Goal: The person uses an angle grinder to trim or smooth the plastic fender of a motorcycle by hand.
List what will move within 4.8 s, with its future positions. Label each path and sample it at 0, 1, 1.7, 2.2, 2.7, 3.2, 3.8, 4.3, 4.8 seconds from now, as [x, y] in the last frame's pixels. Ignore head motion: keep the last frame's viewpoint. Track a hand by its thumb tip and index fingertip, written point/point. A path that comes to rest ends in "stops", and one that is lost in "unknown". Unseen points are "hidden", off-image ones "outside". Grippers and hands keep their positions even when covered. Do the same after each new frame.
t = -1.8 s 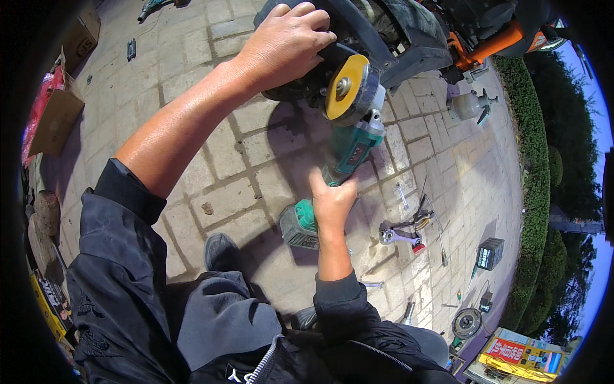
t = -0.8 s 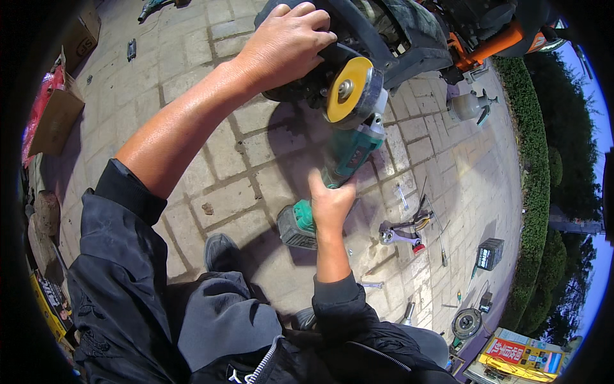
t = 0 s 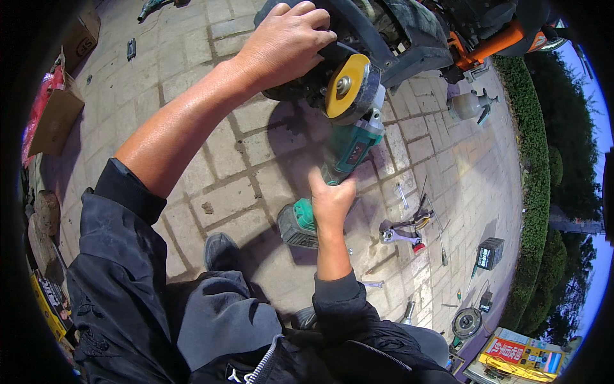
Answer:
teal cordless angle grinder with yellow disc: [347, 152] [347, 151] [348, 153] [347, 151] [346, 151] [346, 150] [347, 151] [345, 156] [333, 181]
left hand: [314, 55]/[331, 35] [315, 55]/[331, 35] [313, 56]/[330, 35] [315, 55]/[332, 35] [315, 54]/[331, 34] [315, 54]/[332, 35] [315, 54]/[332, 36] [314, 53]/[330, 33] [317, 110]/[336, 33]
right hand: [317, 168]/[331, 164] [315, 167]/[333, 162] [315, 170]/[329, 166] [314, 169]/[331, 165] [314, 168]/[332, 162] [312, 169]/[329, 165] [314, 168]/[331, 163] [312, 171]/[329, 164] [305, 187]/[323, 180]

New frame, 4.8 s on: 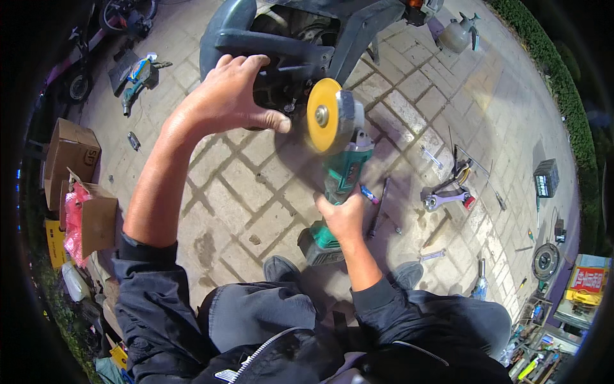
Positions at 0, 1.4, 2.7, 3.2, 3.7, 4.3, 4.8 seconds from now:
teal cordless angle grinder with yellow disc: [342, 177] [333, 155] [329, 155] stops
left hand: [281, 132]/[262, 57] [307, 120]/[259, 41] [304, 117]/[260, 41] stops
right hand: [318, 193]/[334, 180] [311, 178]/[327, 164] [304, 181]/[322, 168] stops

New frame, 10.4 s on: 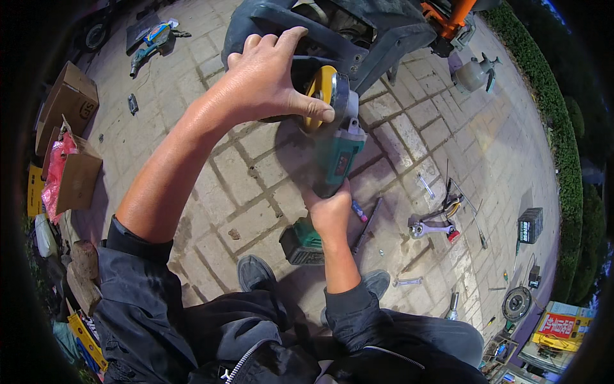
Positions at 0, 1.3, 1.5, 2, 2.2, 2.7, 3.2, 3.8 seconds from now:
teal cordless angle grinder with yellow disc: [334, 164] [335, 162] [336, 162] [359, 177] [401, 183] [404, 188] [410, 186] [414, 186]
left hand: [322, 121]/[301, 32] [324, 117]/[298, 30] [325, 118]/[298, 30] [309, 98]/[297, 30] [293, 92]/[298, 45] [272, 87]/[283, 52] [292, 79]/[302, 53] [275, 82]/[287, 57]
right hand: [305, 185]/[324, 176] [305, 183]/[322, 173] [304, 184]/[324, 174] [340, 184]/[346, 181] [391, 177]/[385, 184] [413, 175]/[402, 180] [409, 176]/[404, 179] [409, 181]/[408, 183]

